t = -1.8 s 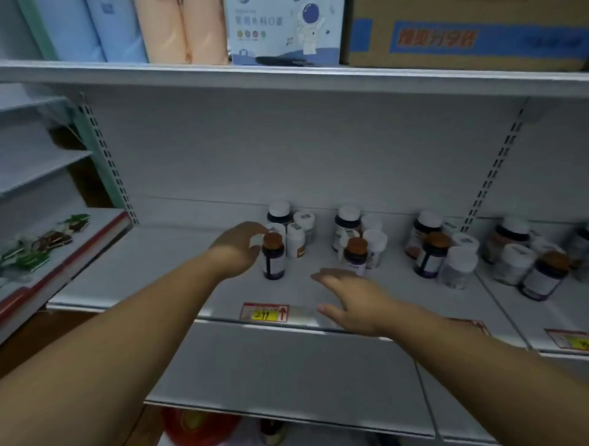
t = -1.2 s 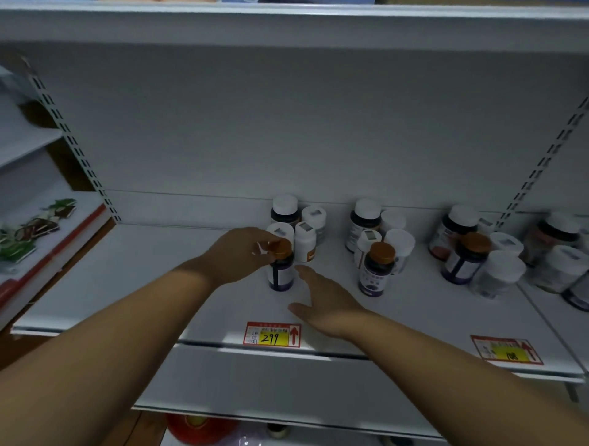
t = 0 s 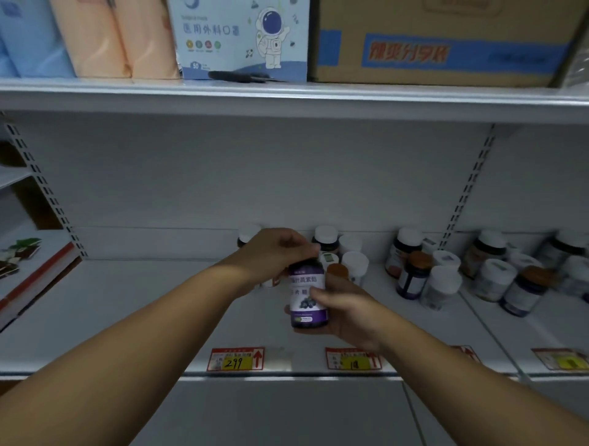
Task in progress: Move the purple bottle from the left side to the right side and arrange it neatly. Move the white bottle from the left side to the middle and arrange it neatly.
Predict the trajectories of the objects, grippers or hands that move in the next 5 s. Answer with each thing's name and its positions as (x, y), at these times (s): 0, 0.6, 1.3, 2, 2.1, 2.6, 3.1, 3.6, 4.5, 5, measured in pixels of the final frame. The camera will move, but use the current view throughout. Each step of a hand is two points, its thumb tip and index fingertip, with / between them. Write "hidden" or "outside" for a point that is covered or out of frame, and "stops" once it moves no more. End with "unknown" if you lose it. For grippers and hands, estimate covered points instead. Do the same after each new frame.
purple bottle with orange cap: (308, 292) (380, 326) outside outside outside outside outside stops
left hand: (321, 246)/(317, 249) (395, 277)/(393, 278) outside outside outside outside outside outside/(541, 244) (316, 323)/(295, 294) (252, 275)/(245, 250)
right hand: (304, 293)/(291, 280) (384, 331)/(362, 309) outside outside outside outside outside outside (371, 364)/(342, 320) (290, 316)/(277, 282)

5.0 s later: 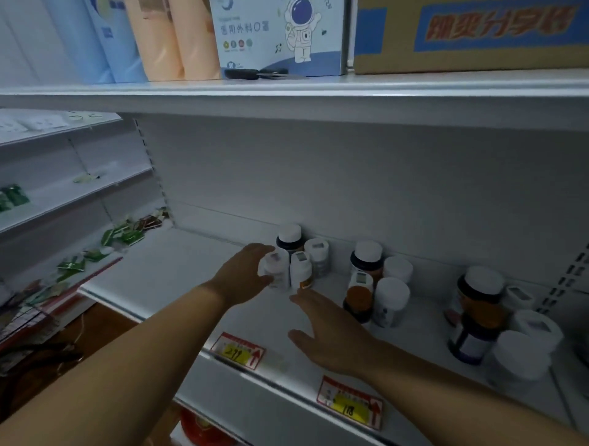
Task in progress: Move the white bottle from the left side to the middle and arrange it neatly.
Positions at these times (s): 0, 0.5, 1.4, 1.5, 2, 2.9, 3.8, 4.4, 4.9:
white bottle with grey-striped label: (274, 269) (275, 270) (269, 284) (273, 284) (282, 285) (348, 331) outside outside (490, 389)
left hand: (271, 275)/(272, 249) (276, 261)/(267, 258) (264, 267)/(272, 253) (260, 266)/(273, 253) (269, 267)/(282, 254) (344, 305)/(363, 298) outside outside (489, 368)/(504, 358)
right hand: (286, 329)/(289, 290) (269, 309)/(285, 285) (267, 286)/(273, 281) (285, 281)/(272, 283) (292, 289)/(285, 280) (359, 342)/(350, 325) outside outside (489, 407)/(484, 377)

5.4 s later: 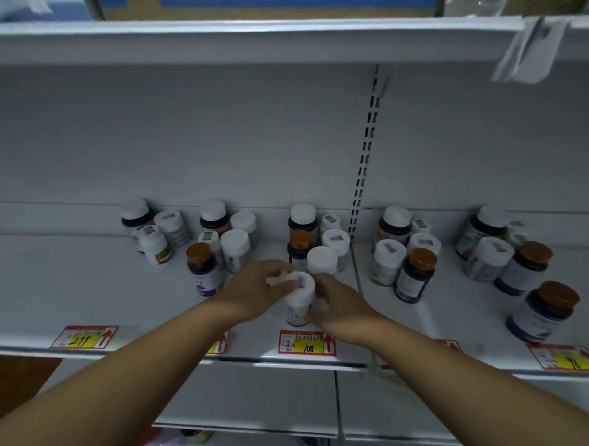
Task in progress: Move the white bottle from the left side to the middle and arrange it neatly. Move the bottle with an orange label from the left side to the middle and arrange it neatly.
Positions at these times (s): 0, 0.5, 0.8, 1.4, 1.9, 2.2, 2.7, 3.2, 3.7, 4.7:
small white bottle with orange label: (155, 245) (155, 245) (155, 245) (154, 248) (110, 235) (121, 243) (174, 250) (199, 264) (348, 294) (413, 309)
left hand: (297, 277)/(297, 266) (202, 233)/(199, 206) (122, 232)/(128, 210) (112, 240)/(124, 222) (86, 244)/(121, 230) (76, 254)/(140, 236) (140, 276)/(175, 246) (163, 289)/(199, 259) (343, 317)/(355, 287) (424, 325)/(425, 300)
right hand: (304, 309)/(299, 281) (242, 267)/(248, 223) (132, 252)/(140, 219) (143, 234)/(151, 229) (98, 200)/(107, 212) (123, 210)/(113, 209) (174, 219)/(169, 213) (207, 233)/(194, 227) (367, 266)/(360, 253) (419, 298)/(415, 283)

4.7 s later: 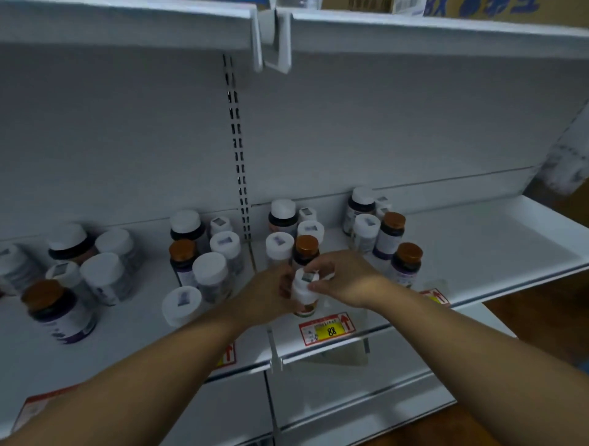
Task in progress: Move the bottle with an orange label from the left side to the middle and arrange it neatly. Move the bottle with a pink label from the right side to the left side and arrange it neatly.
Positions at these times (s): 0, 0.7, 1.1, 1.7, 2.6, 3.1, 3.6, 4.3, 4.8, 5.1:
white bottle with gold-trimmed label: (13, 269) (13, 269) (13, 269) (13, 269) (13, 269) (13, 269) (13, 269) (13, 269) (13, 269) outside
left hand: (313, 306)/(312, 282) (272, 271)/(265, 254) (79, 290)/(53, 240) outside outside outside outside outside outside outside
right hand: (305, 282)/(302, 268) (294, 267)/(297, 260) (163, 342)/(139, 290) outside outside outside outside outside outside outside

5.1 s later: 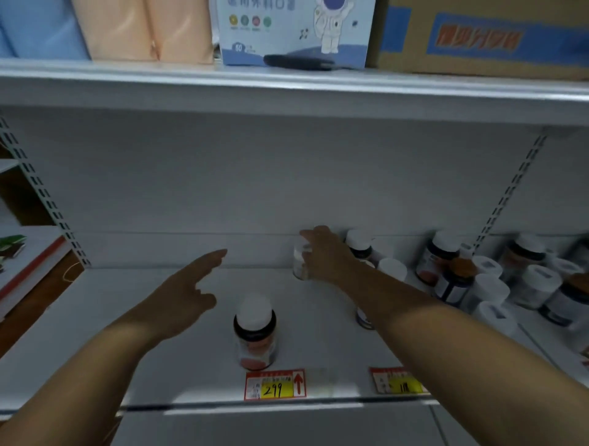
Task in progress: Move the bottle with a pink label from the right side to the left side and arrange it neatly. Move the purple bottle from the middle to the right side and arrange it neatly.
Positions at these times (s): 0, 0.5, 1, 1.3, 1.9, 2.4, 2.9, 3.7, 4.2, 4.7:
white bottle with gold-trimmed label: (302, 257) (301, 262) (337, 278) (358, 299) (404, 324) (394, 335) (390, 340) stops
purple bottle with orange cap: (364, 317) (364, 317) (364, 317) (364, 317) (364, 317) (364, 317) (364, 317) (399, 256) (483, 284) outside
left hand: (216, 297)/(228, 250) (237, 263)/(247, 235) (317, 291)/(333, 289) (337, 311)/(359, 309) (389, 330)/(393, 306) (382, 310)/(382, 323) (372, 309)/(353, 304) (402, 269)/(401, 256) (492, 302)/(484, 285) outside
right hand: (302, 254)/(303, 234) (299, 253)/(303, 248) (357, 256)/(337, 240) (382, 280)/(359, 260) (415, 305)/(414, 286) (398, 337)/(401, 312) (404, 294)/(400, 279) (416, 218)/(411, 206) (504, 245)/(494, 244) outside

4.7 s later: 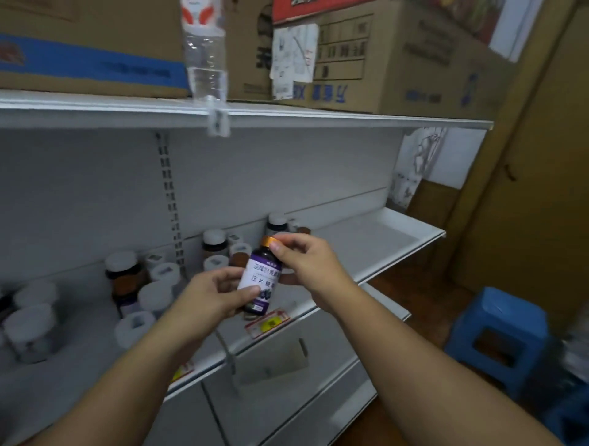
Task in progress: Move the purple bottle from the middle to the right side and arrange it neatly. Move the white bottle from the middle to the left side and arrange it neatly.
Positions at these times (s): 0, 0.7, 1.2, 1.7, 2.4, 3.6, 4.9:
purple bottle with orange cap: (261, 276) (338, 225) (332, 253) (328, 256) stops
white bottle with grey-striped label: (32, 333) (32, 333) (32, 333) (32, 333) (32, 333) (20, 318) (194, 272)
left hand: (259, 288)/(258, 276) (341, 234)/(334, 223) (306, 221)/(304, 218) (297, 230)/(296, 225) (172, 267)/(173, 260) outside (187, 293)/(183, 264)
right hand: (269, 243)/(267, 239) (343, 204)/(342, 196) (330, 247)/(330, 235) (327, 243)/(322, 240) (215, 268)/(201, 258) outside/(20, 301) (201, 255)/(197, 241)

